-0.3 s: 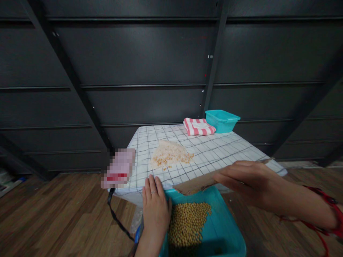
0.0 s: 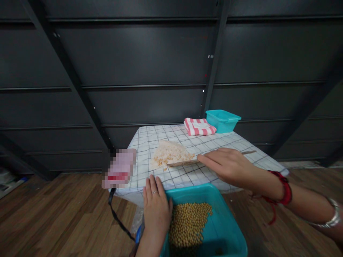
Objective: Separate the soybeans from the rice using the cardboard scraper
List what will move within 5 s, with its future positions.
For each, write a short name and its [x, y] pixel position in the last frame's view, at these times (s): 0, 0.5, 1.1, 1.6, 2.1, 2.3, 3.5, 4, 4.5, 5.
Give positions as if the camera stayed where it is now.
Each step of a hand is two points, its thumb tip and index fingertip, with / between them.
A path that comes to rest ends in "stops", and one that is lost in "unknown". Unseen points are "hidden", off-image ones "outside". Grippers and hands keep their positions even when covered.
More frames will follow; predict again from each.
brown cardboard scraper: [196, 159] [183, 164] [181, 163] [181, 162] [182, 162] [182, 163] [203, 171] [205, 174] [207, 177] [197, 176]
right hand: [211, 160]/[199, 159] [193, 163]/[184, 161] [191, 161]/[183, 160] [192, 161]/[184, 160] [192, 161]/[184, 160] [193, 163]/[185, 162] [216, 171]/[206, 174] unknown

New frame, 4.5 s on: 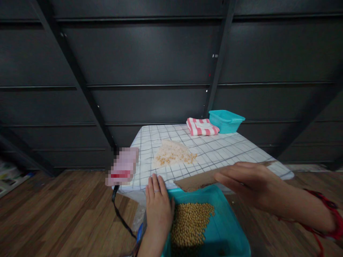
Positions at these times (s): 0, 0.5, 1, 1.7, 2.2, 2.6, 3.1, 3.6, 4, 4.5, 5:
brown cardboard scraper: [213, 177] [202, 176] [200, 169] [218, 148] [219, 152] [215, 157] [212, 157] [211, 159] [217, 162] [219, 168] [197, 155]
right hand: [222, 182]/[222, 188] [208, 182]/[210, 187] [210, 174]/[204, 175] [230, 146]/[218, 145] [234, 150]/[220, 149] [231, 155]/[217, 155] [226, 154]/[214, 154] [226, 157]/[213, 156] [233, 164]/[222, 168] [238, 176]/[227, 177] [209, 155]/[201, 157]

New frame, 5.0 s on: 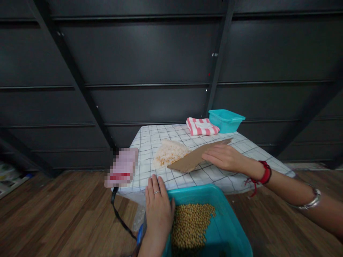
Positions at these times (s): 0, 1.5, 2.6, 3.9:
brown cardboard scraper: [197, 156] [197, 163] [198, 162] [204, 163]
right hand: [210, 156]/[202, 158] [208, 159]/[200, 160] [211, 159]/[202, 160] [216, 158]/[208, 161]

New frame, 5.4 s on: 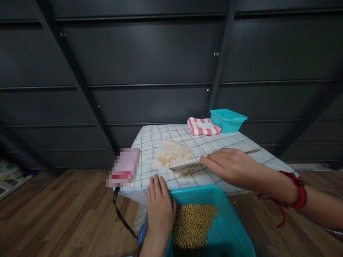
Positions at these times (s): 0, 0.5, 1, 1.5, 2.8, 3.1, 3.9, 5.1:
brown cardboard scraper: [200, 164] [201, 165] [202, 170] [204, 171] [218, 167] [210, 167] [179, 147] [190, 152]
right hand: [215, 161]/[204, 163] [216, 164]/[206, 166] [218, 168]/[209, 172] [220, 167]/[209, 172] [233, 166]/[223, 172] [222, 169]/[215, 173] [187, 145]/[180, 145] [201, 152]/[196, 154]

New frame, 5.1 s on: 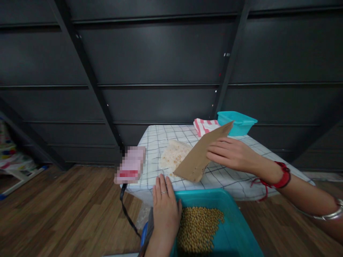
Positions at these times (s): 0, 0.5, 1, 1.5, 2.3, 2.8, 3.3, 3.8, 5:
brown cardboard scraper: [202, 153] [202, 160] [215, 155] [217, 157] [220, 167] [223, 166] [232, 170] [229, 169] [231, 185]
right hand: [214, 154]/[208, 156] [215, 161]/[208, 164] [233, 155]/[222, 157] [234, 156]/[224, 159] [240, 165]/[228, 169] [242, 165]/[229, 168] [259, 169]/[239, 172] [253, 168]/[233, 171] [251, 190]/[243, 199]

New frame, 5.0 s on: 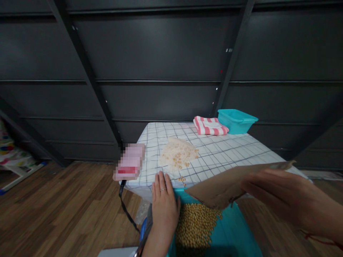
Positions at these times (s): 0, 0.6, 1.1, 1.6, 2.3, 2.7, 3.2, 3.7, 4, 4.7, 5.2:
brown cardboard scraper: [232, 183] [233, 175] [231, 174] [228, 170] [224, 174] [221, 172] [225, 178] [216, 168] [213, 158] [200, 148] [199, 147]
right hand: [253, 189]/[244, 198] [250, 176]/[247, 189] [249, 177]/[243, 187] [251, 172]/[235, 177] [239, 176]/[237, 187] [240, 174]/[230, 182] [243, 176]/[238, 190] [231, 169]/[222, 175] [233, 157]/[220, 158] [209, 150]/[202, 150] [212, 148]/[205, 149]

